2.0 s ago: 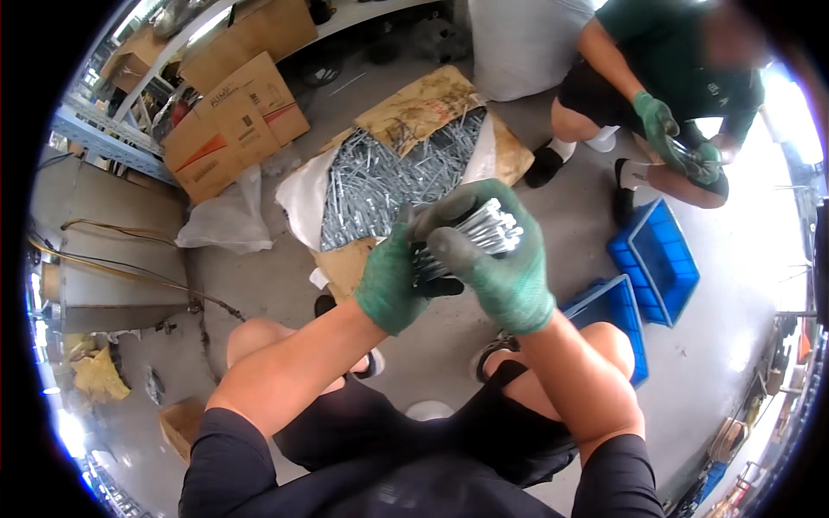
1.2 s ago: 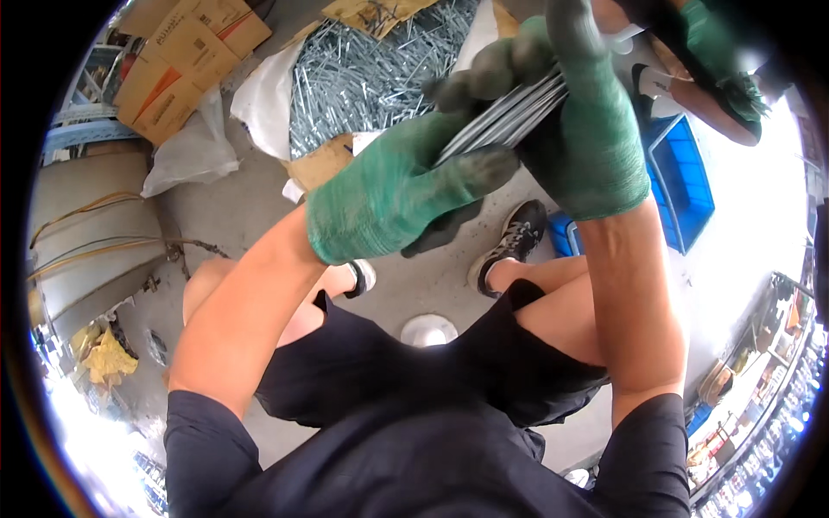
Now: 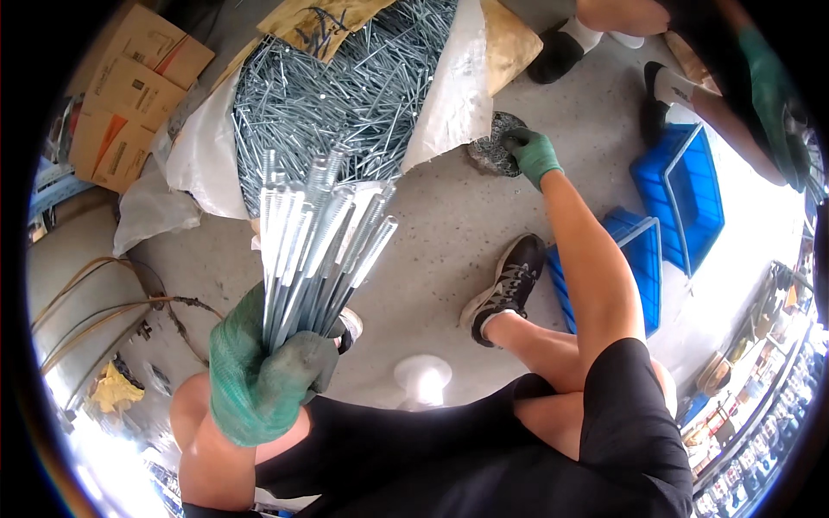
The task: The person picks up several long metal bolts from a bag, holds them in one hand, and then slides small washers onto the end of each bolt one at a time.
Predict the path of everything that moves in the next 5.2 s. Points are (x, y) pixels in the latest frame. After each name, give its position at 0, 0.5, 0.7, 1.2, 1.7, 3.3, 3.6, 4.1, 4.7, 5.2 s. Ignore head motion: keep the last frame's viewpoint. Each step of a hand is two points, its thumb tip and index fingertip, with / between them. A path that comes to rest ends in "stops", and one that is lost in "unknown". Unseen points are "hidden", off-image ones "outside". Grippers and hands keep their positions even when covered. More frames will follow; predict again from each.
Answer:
bundle of long metal bolts: (308, 272) (306, 286) (323, 292) (342, 326) (321, 330) (325, 382) (326, 387) (323, 383) (338, 370) (339, 388)
handful of small metal washers: hidden (509, 143) (515, 143) (557, 185) (510, 410) (504, 474) outside outside (538, 463) (537, 479)
left hand: (309, 333)/(320, 290) (338, 345)/(333, 316) (354, 349)/(347, 325) (347, 375)/(345, 371) (320, 376)/(327, 349) (343, 433)/(346, 395) (346, 434)/(344, 409) (345, 438)/(346, 403) (355, 428)/(359, 375) (361, 444)/(360, 392)
right hand: (504, 139)/(502, 126) (518, 132)/(510, 132) (519, 129)/(512, 125) (565, 145)/(537, 131) (533, 407)/(470, 354) (507, 505)/(448, 419) outside/(470, 490) outside/(504, 506) (559, 468)/(495, 441) (493, 510)/(458, 438)

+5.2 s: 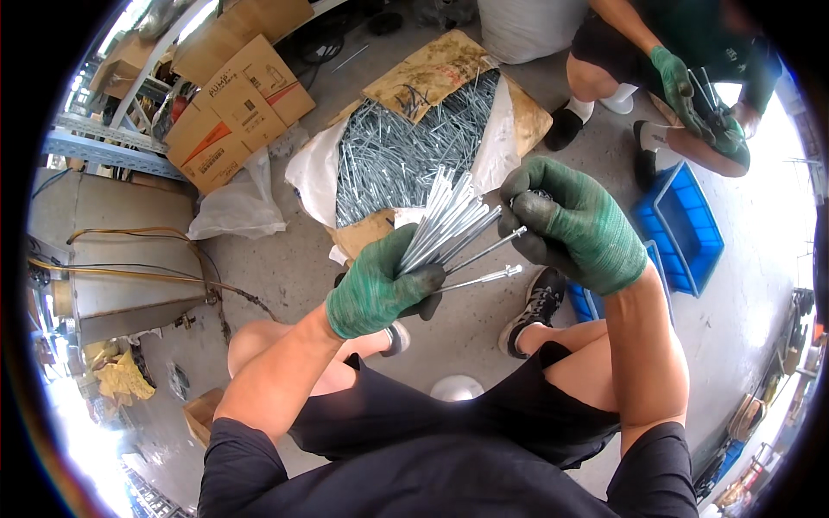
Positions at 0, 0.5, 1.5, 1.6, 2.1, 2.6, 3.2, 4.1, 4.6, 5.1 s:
bundle of long metal bolts: (438, 233) (437, 235) (441, 235) (441, 238) (440, 240) (435, 219) (433, 213) (438, 192) (443, 187) (440, 197)
handful of small metal washers: (538, 203) (530, 214) (539, 209) (538, 211) (539, 212) (553, 210) hidden hidden (573, 226) (578, 226)
left hand: (442, 274)/(443, 255) (440, 277)/(445, 258) (450, 275)/(445, 285) (450, 278)/(447, 284) (456, 279)/(451, 288) (454, 257)/(451, 279) (448, 235)/(450, 264) (463, 219)/(460, 231) (467, 216)/(465, 222) (466, 224)/(462, 228)
right hand: (520, 201)/(502, 194) (516, 234)/(499, 210) (537, 202)/(513, 201) (529, 203)/(507, 202) (528, 216)/(516, 211) (545, 222)/(526, 213) (537, 211)/(528, 205) (547, 207)/(535, 208) (523, 228)/(522, 208) (530, 233)/(522, 210)

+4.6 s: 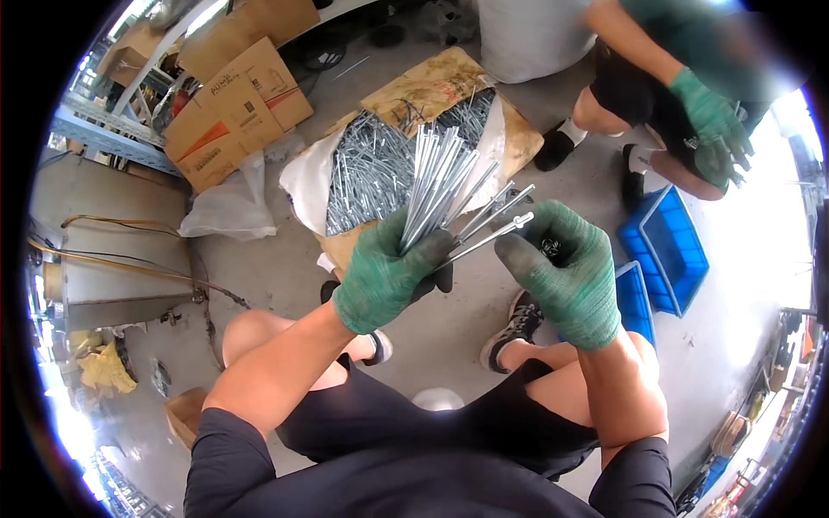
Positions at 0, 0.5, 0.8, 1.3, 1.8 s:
bundle of long metal bolts: (431, 205) (428, 215) (430, 216) (426, 215) (434, 237)
left hand: (452, 234)/(450, 239) (451, 241)/(447, 245) (455, 247)/(446, 246) (441, 246)/(445, 260) (449, 278)/(446, 287)
right hand: (504, 248)/(505, 229) (510, 253)/(504, 231) (504, 259)/(506, 244) (519, 270)/(506, 245) (538, 209)/(508, 214)

